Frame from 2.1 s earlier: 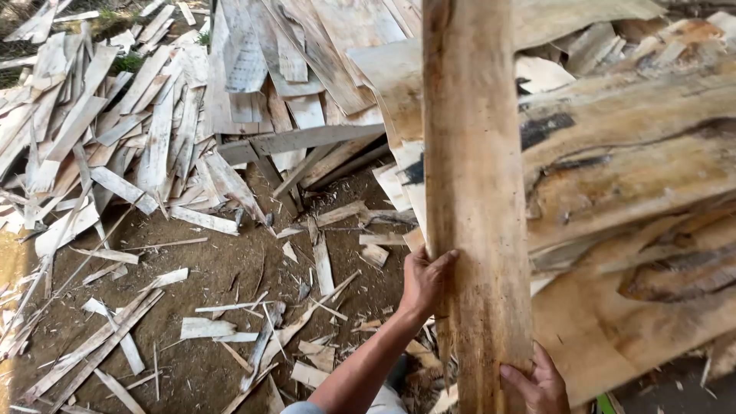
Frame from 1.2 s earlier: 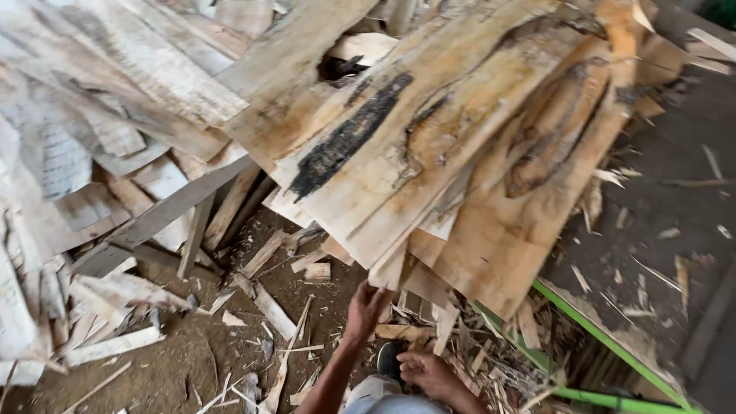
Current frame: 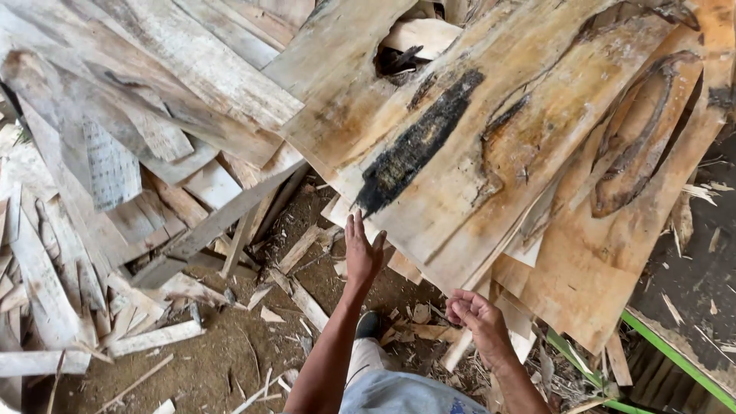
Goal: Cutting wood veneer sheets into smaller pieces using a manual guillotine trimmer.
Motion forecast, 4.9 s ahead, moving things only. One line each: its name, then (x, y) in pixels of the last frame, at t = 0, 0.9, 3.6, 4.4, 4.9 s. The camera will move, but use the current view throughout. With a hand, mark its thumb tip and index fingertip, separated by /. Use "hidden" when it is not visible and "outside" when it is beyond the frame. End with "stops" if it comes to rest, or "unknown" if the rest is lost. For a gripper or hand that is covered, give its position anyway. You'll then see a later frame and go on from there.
irregular tapered veneer sheet: (506, 127) (506, 127) (506, 127) (506, 127) (431, 115)
left hand: (384, 232)/(354, 212) (381, 215)/(378, 214) (349, 253)/(338, 250) (327, 218)/(325, 221) (346, 195)/(329, 183)
right hand: (456, 304)/(452, 294) (404, 253)/(413, 242) (516, 329)/(520, 323) (422, 286)/(442, 279) (449, 286)/(490, 285)

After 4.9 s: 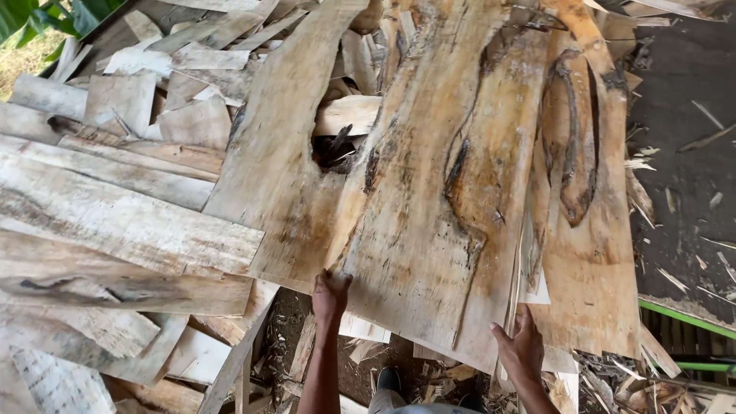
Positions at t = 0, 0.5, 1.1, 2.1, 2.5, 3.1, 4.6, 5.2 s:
irregular tapered veneer sheet: (425, 190) (425, 203) (490, 242) outside outside outside outside outside
left hand: (348, 275)/(325, 269) (348, 273)/(339, 278) (396, 336)/(398, 303) (674, 352)/(673, 308) (669, 329)/(672, 287) (561, 354)/(547, 318) (718, 340)/(701, 329) (660, 329)/(649, 322)
right hand: (492, 323)/(527, 304) (456, 320)/(473, 304) (527, 338)/(556, 310) (695, 404)/(713, 381) outside outside outside outside

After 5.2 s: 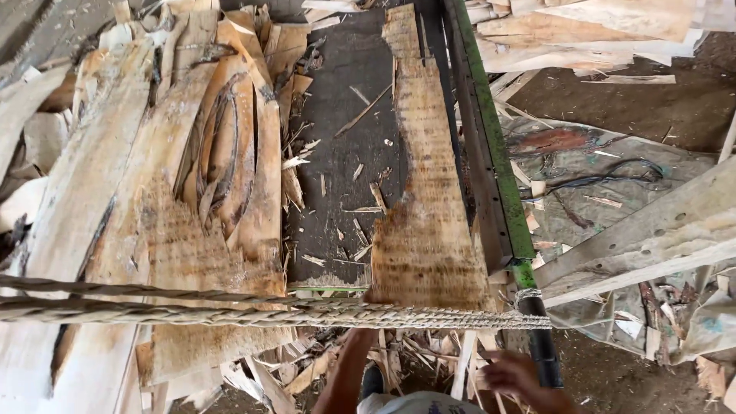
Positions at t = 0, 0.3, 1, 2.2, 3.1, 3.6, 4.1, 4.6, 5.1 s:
irregular tapered veneer sheet: (428, 195) (437, 189) (436, 178) (437, 178) (387, 215) (378, 213) (324, 245) (301, 241) (288, 257)
green guillotine blade lever: (492, 161) (496, 163) (491, 166) (496, 169) (489, 167) (488, 161) (485, 162) (481, 166) (482, 173)
left hand: (383, 304)/(387, 297) (407, 283)/(401, 269) (408, 261)/(405, 253) (406, 268)/(404, 257) (340, 322)/(338, 307) (375, 332)/(396, 339) (266, 364)/(281, 354) (309, 259)/(320, 259) (302, 269)/(308, 265)
right hand: (504, 362)/(490, 359) (526, 332)/(534, 314) (525, 341)/(539, 309) (520, 350)/(533, 332) (516, 342)/(537, 318) (514, 339)/(537, 316) (512, 341)/(530, 318) (530, 339)/(531, 322) (493, 353)/(484, 342)

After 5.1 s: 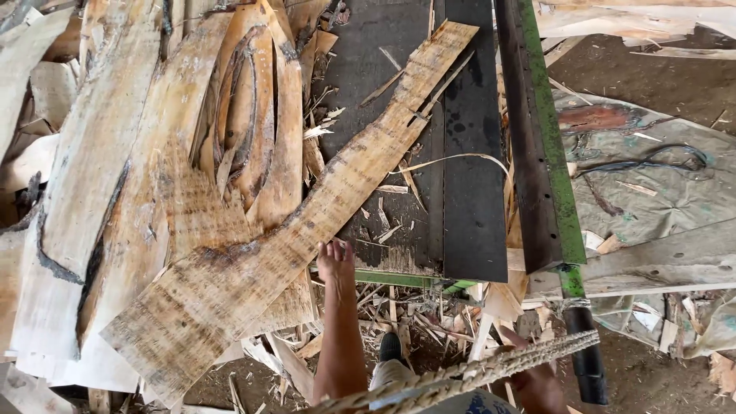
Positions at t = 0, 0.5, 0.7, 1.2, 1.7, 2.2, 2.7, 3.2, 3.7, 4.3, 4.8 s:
irregular tapered veneer sheet: (305, 230) (314, 259) (328, 262) (341, 258) (309, 242) (340, 181) (343, 182) (320, 189) (343, 205) (392, 209) (413, 171)
green guillotine blade lever: (543, 155) (543, 155) (543, 155) (543, 155) (543, 155) (531, 161) (545, 150) (525, 160) (552, 152) stops
thin curved veneer sliver: (457, 156) (457, 156) (457, 156) (480, 237) hidden hidden hidden hidden hidden hidden hidden
left hand: (319, 243)/(325, 239) (297, 297)/(304, 299) (287, 330)/(291, 325) (304, 306)/(310, 302) (295, 263)/(300, 265) (314, 188)/(313, 191) (318, 185)/(314, 186) (321, 199)/(317, 194) (393, 205)/(391, 208) (360, 303)/(345, 271) (362, 267)/(362, 254)
right hand: (519, 344)/(507, 330) (425, 248)/(445, 218) (419, 251)/(436, 215) (401, 256)/(404, 262) (507, 325)/(495, 313) (551, 331)/(561, 307) (569, 321)/(575, 298) (535, 338)/(543, 317) (558, 335)/(562, 315) (550, 337)/(565, 321) (550, 332)/(561, 321)

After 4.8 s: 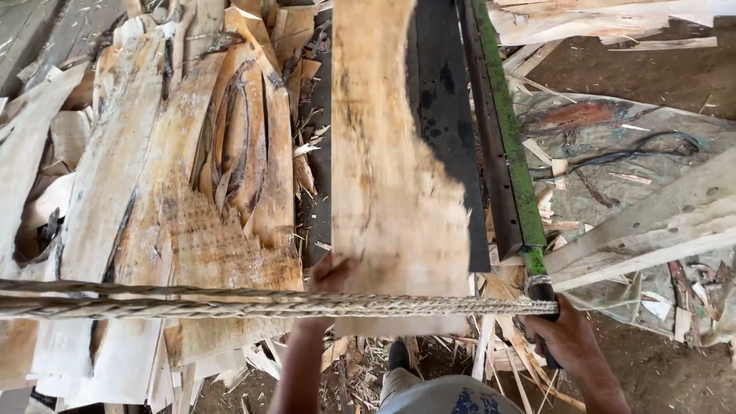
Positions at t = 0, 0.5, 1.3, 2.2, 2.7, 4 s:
irregular tapered veneer sheet: (391, 173) (433, 172) (431, 168) (431, 176) (438, 150) (410, 148)
left hand: (348, 264)/(348, 252) (413, 240)/(413, 232) (418, 260)/(406, 245) (419, 261)/(400, 241) (421, 228)/(408, 208) (404, 227)/(397, 208)
right hand: (524, 315)/(537, 306) (526, 309)/(537, 293) (520, 299)/(537, 283) (522, 303)/(543, 285) (527, 303)/(547, 282) (522, 309)/(536, 294)

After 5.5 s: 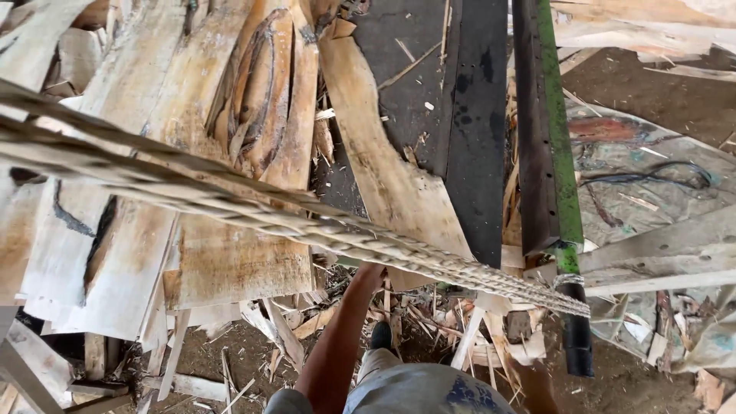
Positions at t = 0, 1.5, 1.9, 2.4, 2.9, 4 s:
irregular tapered veneer sheet: (385, 184) (191, 228) outside outside outside hidden
left hand: (390, 250)/(393, 254) (205, 269)/(205, 260) outside outside (331, 370)/(345, 356) outside
right hand: (511, 359)/(512, 361) (385, 290)/(381, 286) (13, 246)/(29, 221) (191, 362)/(190, 365) unknown

